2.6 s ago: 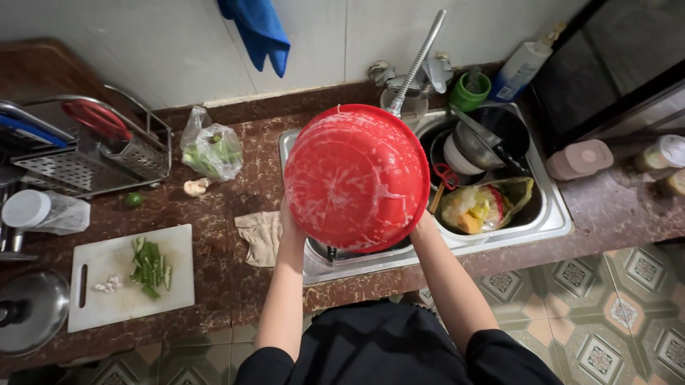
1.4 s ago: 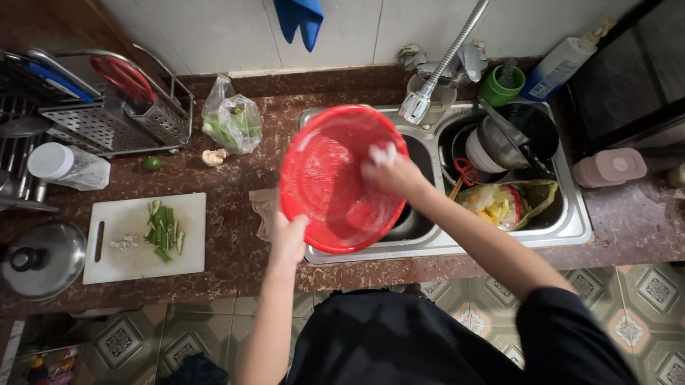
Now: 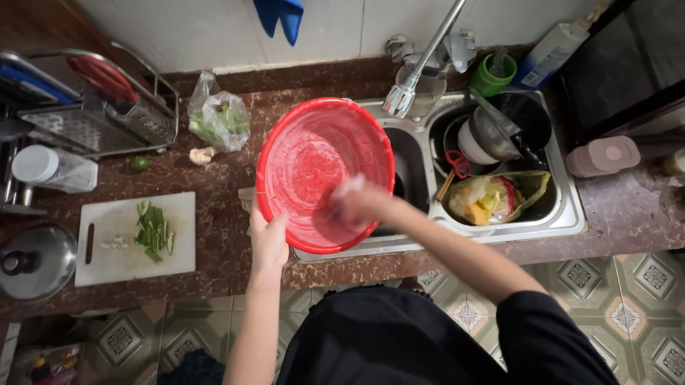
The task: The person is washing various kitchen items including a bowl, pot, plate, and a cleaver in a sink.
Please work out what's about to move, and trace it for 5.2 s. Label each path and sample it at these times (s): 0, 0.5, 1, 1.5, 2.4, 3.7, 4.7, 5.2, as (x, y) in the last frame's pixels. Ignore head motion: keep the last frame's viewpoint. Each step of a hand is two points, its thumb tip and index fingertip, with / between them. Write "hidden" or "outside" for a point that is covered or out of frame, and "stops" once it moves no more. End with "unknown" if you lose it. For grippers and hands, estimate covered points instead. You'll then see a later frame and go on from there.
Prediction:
red plastic basin: (324, 175) (318, 165) (308, 146) (280, 147) (302, 152) (377, 196) stops
black bowl: (394, 192) (394, 192) (394, 192) (394, 192) (391, 133) (388, 138) (382, 198) (357, 189)
dark red scrubbing pad: (345, 200) (305, 211) (288, 206) (396, 218) (413, 180) (405, 196) (337, 186) (364, 204)
left hand: (287, 215)/(267, 180) (281, 212)/(255, 176) (271, 203)/(238, 168) (251, 227)/(212, 204) (281, 222)/(241, 199) (350, 186)/(340, 166) (345, 216)/(336, 196) (331, 214)/(318, 178)
right hand: (335, 208)/(336, 199) (304, 215)/(299, 204) (283, 212)/(278, 197) (392, 199)/(390, 209) (406, 179)/(413, 178) (407, 170)/(408, 181) (332, 201)/(332, 188) (364, 220)/(356, 204)

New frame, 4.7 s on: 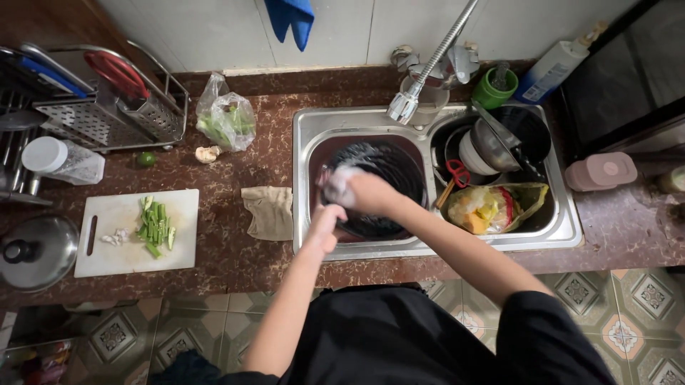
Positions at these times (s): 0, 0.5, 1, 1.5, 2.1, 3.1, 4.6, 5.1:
black bowl: (374, 189) (352, 181) (324, 175) (345, 176) (341, 180) (333, 173) (312, 193) (321, 196)
dark red scrubbing pad: (335, 184) (362, 202) (364, 194) (394, 187) (382, 202) (361, 191) (408, 206) (414, 209)
left hand: (343, 214)/(334, 194) (329, 211)/(318, 176) (299, 205)/(293, 182) (323, 205)/(319, 188) (321, 173)/(325, 169) (302, 183)/(318, 176) (279, 196)/(292, 185) (293, 193)/(302, 185)
right hand: (330, 198)/(331, 185) (361, 219)/(354, 203) (377, 192)/(359, 184) (381, 185)/(383, 189) (375, 211)/(373, 186) (341, 206)/(335, 196) (402, 211)/(398, 203) (404, 199)/(420, 196)

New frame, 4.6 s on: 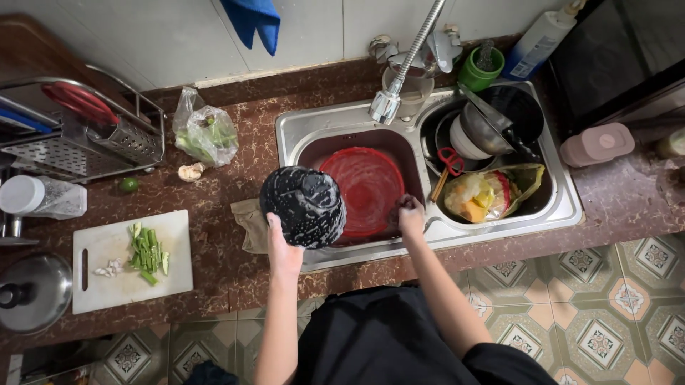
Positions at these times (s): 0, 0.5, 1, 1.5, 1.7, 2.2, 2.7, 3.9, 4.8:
black bowl: (303, 206) (313, 208) (345, 179) (366, 165) (352, 173) (342, 187) (345, 175) (365, 177) (377, 168)
dark red scrubbing pad: (405, 207) (411, 210) (418, 214) stops
chrome faucet lever: (441, 52) (441, 52) (444, 47) (445, 30) stops
left hand: (268, 215)/(281, 200) (283, 209)/(292, 198) (318, 176)/(325, 168) (338, 163)/(346, 159) (329, 171)/(336, 167) (323, 188)/(329, 183) (307, 175)/(319, 173) (340, 196)/(345, 196) (346, 176)/(337, 168)
right hand: (399, 210)/(395, 201) (400, 197)/(417, 192) (457, 62)/(443, 64) (440, 81)/(440, 85) (385, 129)/(383, 134) (365, 120)/(367, 148) (390, 149)/(381, 148) (382, 205)/(378, 199) (401, 169)/(401, 161)

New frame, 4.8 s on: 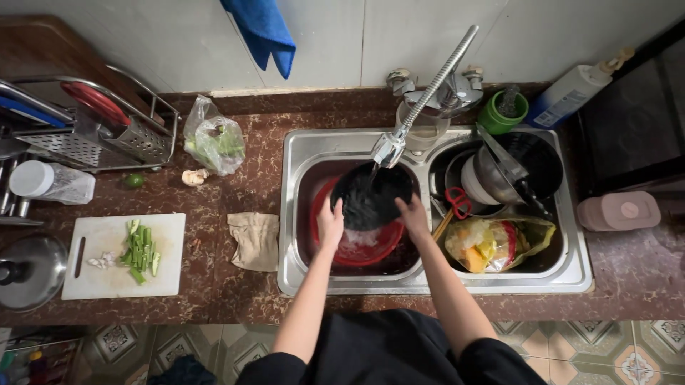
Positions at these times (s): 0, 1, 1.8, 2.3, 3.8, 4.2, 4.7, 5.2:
black bowl: (372, 196) (354, 197) (358, 203) (362, 187) (365, 179) (363, 186) (365, 183) (359, 185)
left hand: (339, 200)/(332, 191) (324, 184)/(318, 196) (318, 196)/(334, 194) (317, 187)/(332, 180) (336, 193)/(331, 185) (332, 200)/(334, 202) (328, 183)/(326, 185) (330, 201)/(322, 180)
right hand: (397, 199)/(399, 190) (380, 208)/(378, 201) (396, 217)/(373, 198) (403, 176)/(389, 167) (391, 191)/(394, 180) (392, 198)/(399, 182) (378, 198)/(380, 188) (385, 189)/(383, 169)

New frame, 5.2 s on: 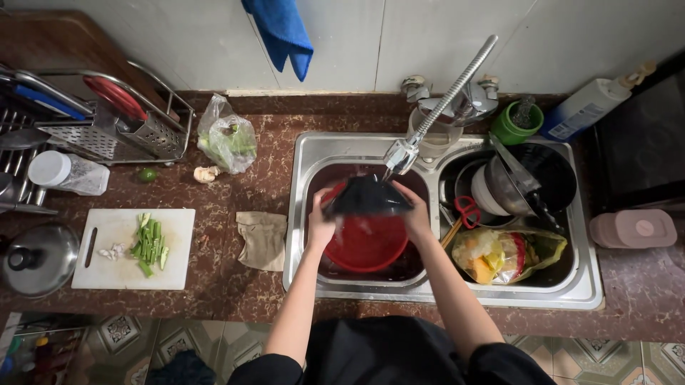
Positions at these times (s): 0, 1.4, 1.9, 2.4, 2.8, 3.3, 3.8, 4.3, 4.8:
red plastic basin: (365, 230) (360, 223) (357, 222) (370, 212) (359, 204) (370, 205) (369, 219) stops
black bowl: (368, 198) (277, 160) (270, 165) (266, 170) stops
left hand: (339, 211)/(331, 190) (268, 187)/(268, 184) (270, 191)/(273, 187) (322, 213)/(336, 217) (338, 204)/(346, 199) (323, 225)/(335, 222) (324, 237)/(336, 231) (329, 219)/(326, 218) (334, 214)/(332, 208)
right hand: (394, 202)/(393, 182) (384, 244)/(384, 232) (386, 244)/(385, 235) (373, 219)/(366, 211) (380, 231)/(375, 221) (398, 217)/(393, 206) (409, 221)/(397, 215) (380, 236)/(377, 222) (371, 213)/(372, 191)

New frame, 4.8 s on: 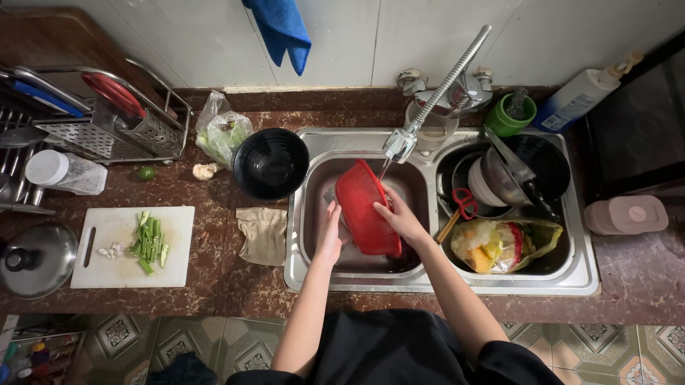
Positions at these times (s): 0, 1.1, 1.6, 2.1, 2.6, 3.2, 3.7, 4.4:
red plastic basin: (368, 209) (354, 206) (355, 211) (368, 207) (363, 215) (361, 194) (326, 190) (270, 148)
left hand: (337, 206)/(334, 201) (327, 225)/(317, 198) (331, 256)/(350, 234) (336, 232)/(325, 228) (325, 197)/(322, 198) (325, 231)/(316, 219) (298, 235)/(290, 220) (262, 193)/(247, 182)
right hand: (375, 203)/(374, 182) (401, 216)/(407, 192) (407, 166)/(381, 176) (385, 211)/(381, 200) (391, 243)/(380, 231) (405, 246)/(395, 231) (404, 235)/(399, 220) (418, 264)/(413, 252)

